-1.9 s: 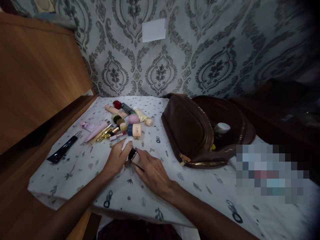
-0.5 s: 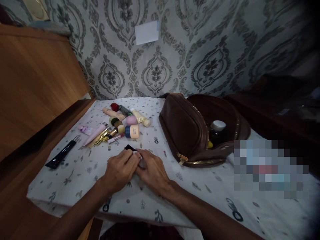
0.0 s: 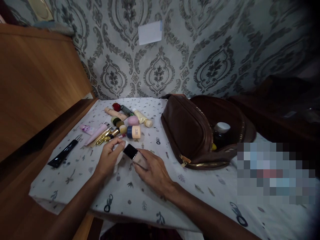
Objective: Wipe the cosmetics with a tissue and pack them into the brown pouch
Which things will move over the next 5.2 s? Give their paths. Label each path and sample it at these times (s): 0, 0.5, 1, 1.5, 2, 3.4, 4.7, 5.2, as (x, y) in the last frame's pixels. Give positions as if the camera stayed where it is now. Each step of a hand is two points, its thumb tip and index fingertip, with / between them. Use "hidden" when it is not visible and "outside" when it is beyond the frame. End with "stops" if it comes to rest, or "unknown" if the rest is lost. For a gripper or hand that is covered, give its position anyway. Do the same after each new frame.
beige foundation bottle with black cap: (137, 157) (138, 153) (139, 151) (137, 153) (139, 154) (149, 148) (150, 150) (153, 148)
white tissue: (119, 153) (119, 152) (129, 145) (122, 145) (133, 148) (151, 164) (144, 150) (156, 167)
left hand: (125, 141)/(124, 148) (124, 142)/(126, 145) (128, 153)/(135, 144) (123, 149)/(127, 142) (131, 155)/(138, 147) (144, 170)/(155, 164) (141, 158)/(153, 146) (150, 173)/(162, 166)
right hand: (136, 164)/(133, 151) (134, 159)/(134, 155) (134, 157)/(134, 150) (135, 155)/(133, 154) (140, 150)/(136, 147) (149, 141)/(149, 145) (150, 140)/(148, 142) (153, 138)/(150, 145)

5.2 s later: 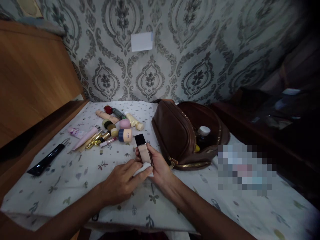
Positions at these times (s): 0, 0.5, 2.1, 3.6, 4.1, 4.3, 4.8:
beige foundation bottle with black cap: (143, 151) (141, 157) (139, 157) (143, 155) (142, 157) (140, 157) (145, 149)
white tissue: (146, 169) (132, 148) (127, 141) (137, 154) (131, 147) (126, 142) (137, 161)
left hand: (140, 175)/(152, 168) (129, 156)/(140, 145) (128, 149)/(135, 136) (134, 162)/(147, 150) (130, 154)/(140, 142) (127, 150)/(134, 135) (134, 167)/(143, 156)
right hand: (144, 140)/(141, 148) (140, 142)/(138, 145) (138, 145)/(136, 146) (142, 142)/(141, 147) (140, 142)/(138, 147) (138, 144)/(135, 147) (146, 139)/(144, 143)

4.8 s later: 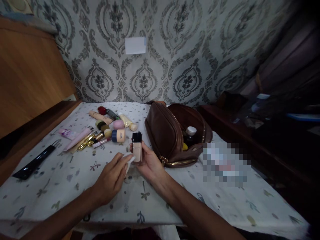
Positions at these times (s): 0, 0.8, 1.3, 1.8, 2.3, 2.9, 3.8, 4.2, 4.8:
beige foundation bottle with black cap: (137, 148) (145, 156) (184, 151) (205, 116) hidden hidden hidden hidden hidden
white tissue: (129, 160) (130, 163) (162, 157) hidden hidden hidden hidden (165, 118) (165, 118)
left hand: (126, 166)/(135, 155) (138, 166)/(139, 157) (165, 161)/(170, 148) (155, 165)/(170, 155) (168, 160)/(184, 152) (168, 159)/(184, 145) (186, 127)/(190, 132) (198, 138)/(191, 134) (199, 135)/(192, 138)
right hand: (138, 139)/(137, 142) (144, 165)/(144, 145) (194, 155)/(189, 148) (207, 119)/(201, 116) (200, 132)/(197, 136) (201, 139)/(196, 140) (198, 144)/(201, 115) (198, 145)/(208, 120) (197, 147)/(210, 122)

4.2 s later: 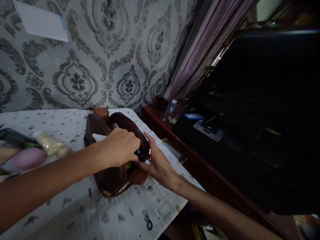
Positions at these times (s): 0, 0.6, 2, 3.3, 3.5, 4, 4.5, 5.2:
white tissue: (99, 138) (101, 138) (79, 216) hidden hidden outside outside (3, 219)
slim pink lip gloss tube: outside outside outside outside outside hidden hidden (47, 193)
left hand: (136, 155)/(130, 151) (136, 150)/(132, 154) (86, 196)/(80, 208) (43, 234)/(57, 216) outside/(47, 228) outside outside (3, 216)/(19, 215)
right hand: (136, 162)/(143, 132) (137, 162)/(145, 134) (131, 152)/(142, 125) (93, 212)/(95, 222) (48, 238)/outside (17, 222)/(22, 219) (26, 224)/(19, 229) outside/(16, 209)

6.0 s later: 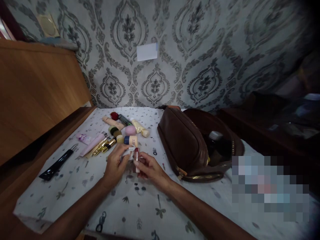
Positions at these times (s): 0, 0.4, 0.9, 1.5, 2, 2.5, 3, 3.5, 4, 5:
white tissue: (129, 153) (130, 155) (140, 165) (126, 151) (136, 161) (127, 150) (133, 154) (127, 150) stops
slim pink lip gloss tube: (137, 160) (138, 160) (140, 153) (135, 157) (138, 151) (137, 157) (139, 157) (138, 159) (136, 160) (137, 157)
left hand: (128, 152)/(133, 149) (130, 154)/(135, 150) (136, 169)/(146, 166) (126, 153)/(131, 146) (133, 163)/(144, 156) (126, 155)/(133, 146) (129, 160)/(139, 150) (125, 156)/(134, 146) stops
right hand: (133, 161)/(132, 160) (137, 156)/(134, 162) (142, 151)/(139, 155) (135, 161)/(132, 157) (141, 153)/(137, 152) (140, 155)/(135, 153) (141, 153)/(137, 148) (140, 155)/(135, 150) (134, 165)/(132, 161) (141, 156)/(136, 152)

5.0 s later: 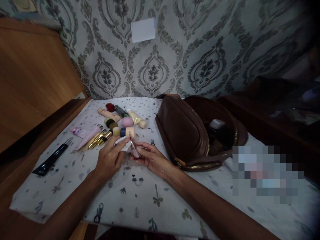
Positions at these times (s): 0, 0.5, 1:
white tissue: (123, 143) (129, 149) (131, 151)
left hand: (121, 149)/(131, 138) (124, 153)/(136, 143) (126, 155)/(138, 146)

